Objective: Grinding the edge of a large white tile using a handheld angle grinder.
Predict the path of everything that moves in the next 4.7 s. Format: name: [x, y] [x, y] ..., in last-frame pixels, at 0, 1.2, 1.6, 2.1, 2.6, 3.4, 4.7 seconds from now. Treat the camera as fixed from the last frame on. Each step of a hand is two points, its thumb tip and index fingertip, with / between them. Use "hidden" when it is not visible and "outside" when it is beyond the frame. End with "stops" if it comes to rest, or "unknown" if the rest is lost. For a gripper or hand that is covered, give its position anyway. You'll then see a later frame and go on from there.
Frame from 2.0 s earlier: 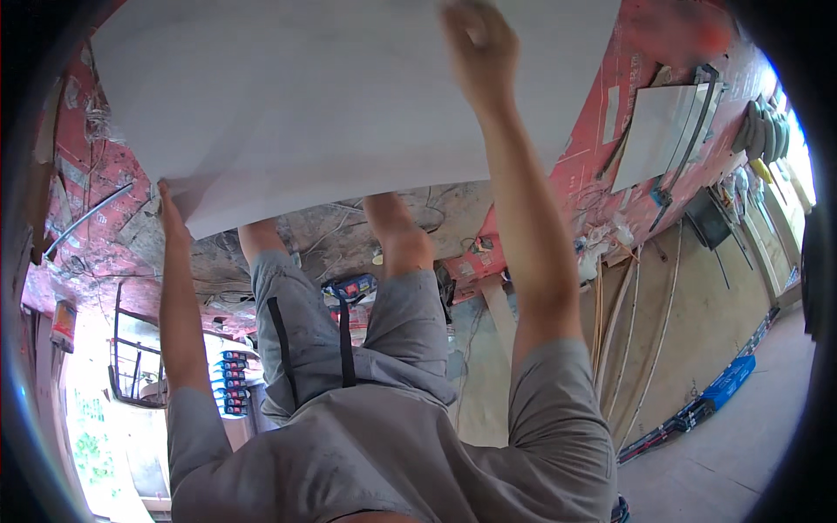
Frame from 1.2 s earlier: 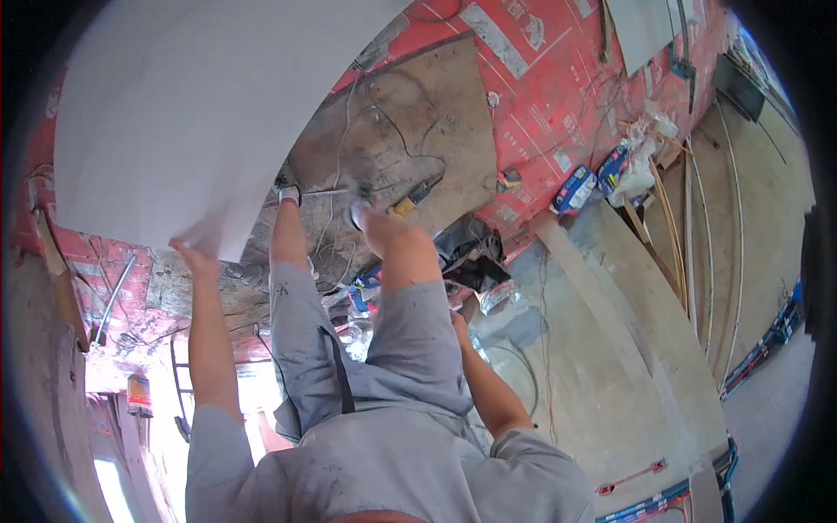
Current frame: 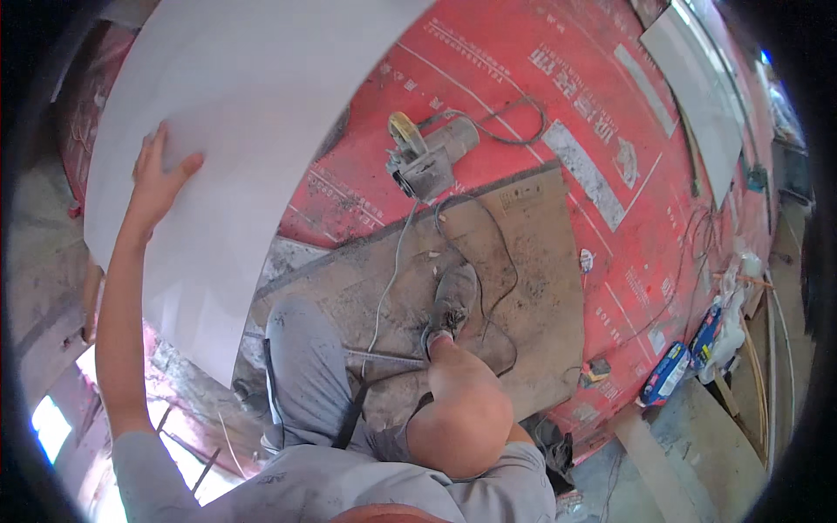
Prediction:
yellow angle grinder: hidden [667, 249] [544, 333] [459, 268] [396, 280] [388, 280] [401, 236]
large white tile: [216, 144] [220, 205] [220, 205] [220, 205] [232, 204] [230, 207] [218, 198]
left hand: [198, 155]/[161, 123] [471, 421]/[460, 349] [400, 460]/[426, 415] [386, 396]/[390, 351] [192, 310]/[213, 286] [198, 305]/[216, 291] [201, 303]/[218, 288]
right hand: [469, 392]/[474, 383] [569, 389]/[620, 304] [472, 473]/[453, 400] [421, 307]/[419, 276] [350, 342]/[347, 322] [326, 341]/[329, 312] [341, 296]/[352, 261]

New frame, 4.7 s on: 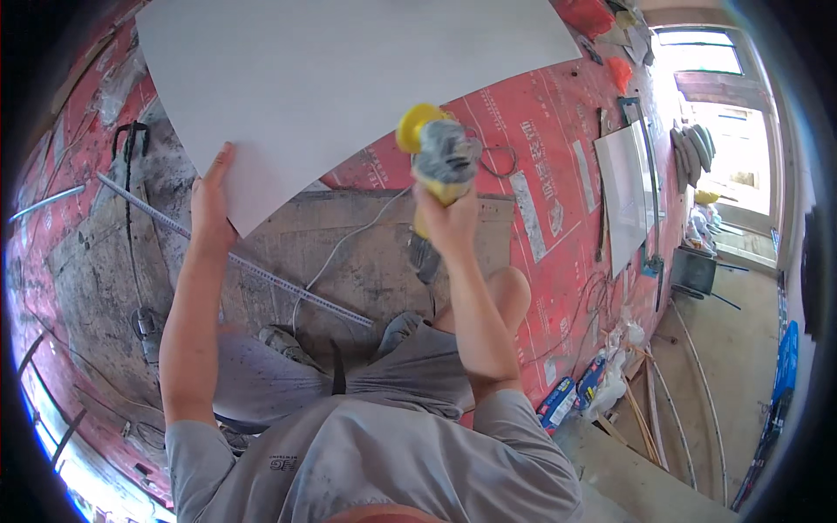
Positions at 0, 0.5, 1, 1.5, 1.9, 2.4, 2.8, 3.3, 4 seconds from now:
yellow angle grinder: [439, 183] [396, 201] [419, 194] [387, 217] [403, 219] [399, 223] [427, 215] [398, 265] [372, 262]
large white tile: [320, 72] [321, 69] [329, 84] [332, 85] [352, 87] [358, 88] [350, 96] [317, 104] [350, 130]
left hand: [229, 147]/[241, 152] [223, 149]/[238, 150] [227, 148]/[242, 152] [232, 146]/[245, 151] [246, 146]/[259, 152] [250, 144]/[263, 150] [245, 147]/[257, 151] [248, 173]/[261, 173] [356, 34]/[349, 7]
right hand: [411, 192]/[429, 171] [383, 214]/[403, 187] [395, 208]/[408, 187] [369, 236]/[388, 205] [370, 241]/[389, 214] [377, 243]/[388, 220] [413, 209]/[430, 188] [416, 253]/[393, 240] [395, 240]/[373, 230]

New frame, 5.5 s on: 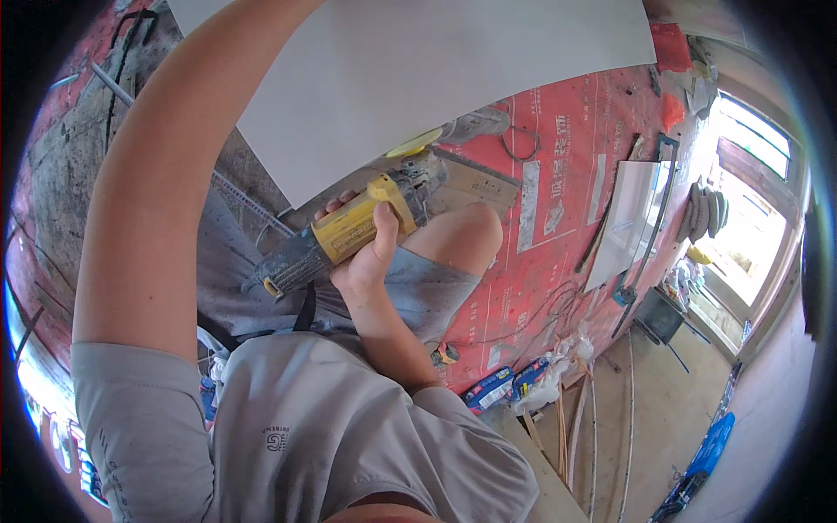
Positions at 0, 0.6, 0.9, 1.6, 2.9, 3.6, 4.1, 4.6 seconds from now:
yellow angle grinder: [353, 226] [342, 238] [365, 218] [404, 186] [450, 159] [442, 163] [404, 188] [387, 201]
large white tile: [399, 68] [407, 66] [399, 59] [416, 47] [403, 41] [405, 42] [414, 46] [412, 47]
right hand: [383, 208]/[356, 196] [372, 219]/[348, 205] [393, 201]/[370, 186] [437, 166]/[418, 154] [481, 140]/[463, 129] [476, 143]/[454, 133] [437, 173]/[414, 158] [422, 180]/[398, 166]

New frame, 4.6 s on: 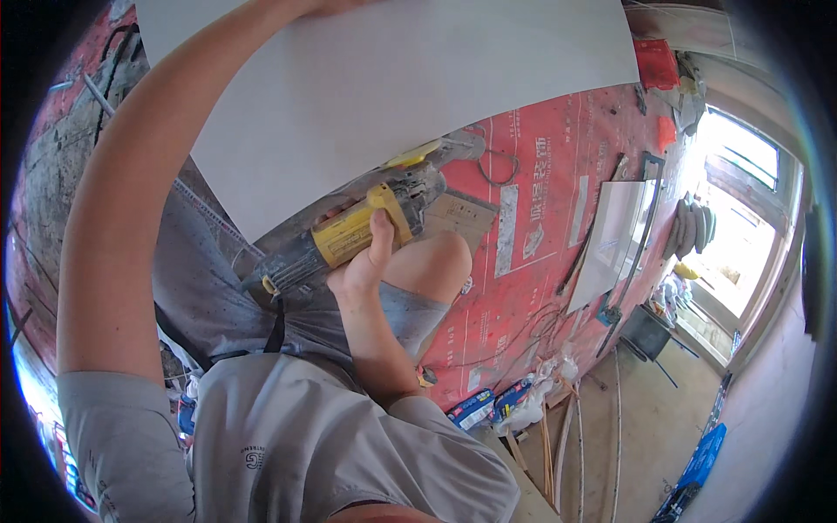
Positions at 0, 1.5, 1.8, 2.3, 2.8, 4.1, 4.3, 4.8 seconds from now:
yellow angle grinder: [349, 233] [342, 237] [331, 246] [316, 254] [307, 260] [295, 271] [292, 273] [314, 252]
right hand: [383, 211]/[361, 197] [373, 217]/[352, 202] [363, 225]/[342, 210] [346, 236]/[325, 220] [335, 242]/[315, 226] [323, 254]/[301, 240] [321, 256]/[301, 240] [344, 234]/[324, 218]

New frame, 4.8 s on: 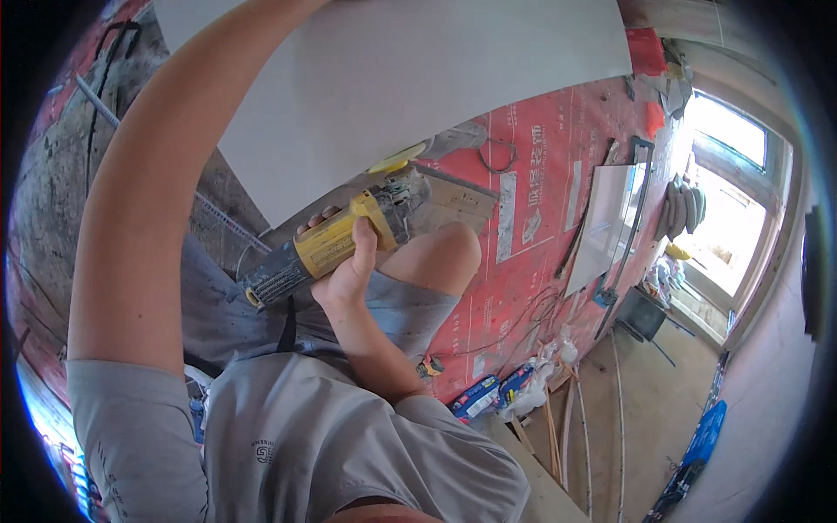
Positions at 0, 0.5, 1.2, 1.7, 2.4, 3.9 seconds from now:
yellow angle grinder: [333, 242] [378, 204] [404, 185] [409, 185] [426, 175] [351, 220]
right hand: [365, 223]/[341, 208] [414, 183]/[392, 170] [435, 170]/[417, 159] [436, 169]/[424, 158] [452, 161]/[443, 151] [382, 200]/[368, 184]

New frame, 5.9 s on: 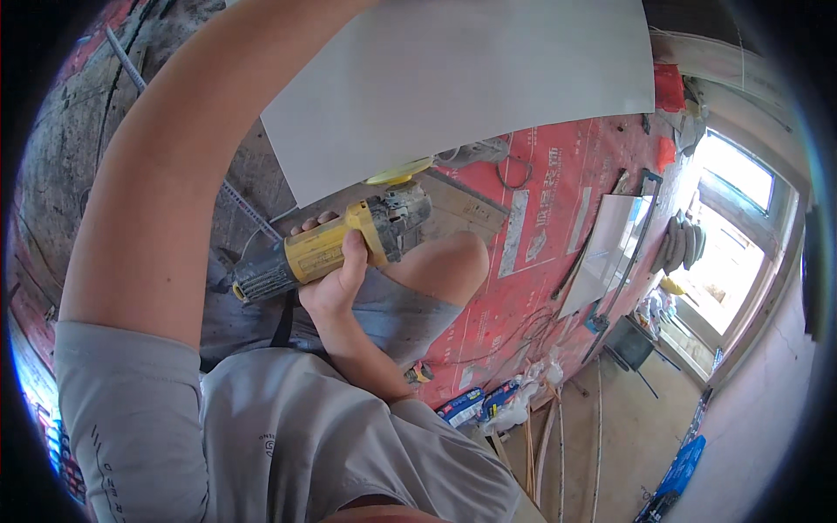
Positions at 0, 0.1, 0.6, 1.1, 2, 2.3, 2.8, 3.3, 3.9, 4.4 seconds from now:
yellow angle grinder: [324, 248] [322, 249] [339, 235] [353, 226] [307, 237] [302, 242] [323, 229] [385, 202] [405, 194] [440, 178]
large white tile: [445, 73] [444, 73] [421, 72] [403, 70] [400, 73] [398, 73] [402, 61] [405, 57] [414, 58] [420, 60]
right hand: [356, 236]/[334, 218] [354, 237]/[333, 219] [374, 221]/[353, 203] [373, 219]/[362, 197] [312, 233]/[317, 211] [306, 240]/[312, 216] [326, 220]/[332, 198] [398, 190]/[407, 172] [436, 178]/[433, 164] [461, 172]/[451, 159]

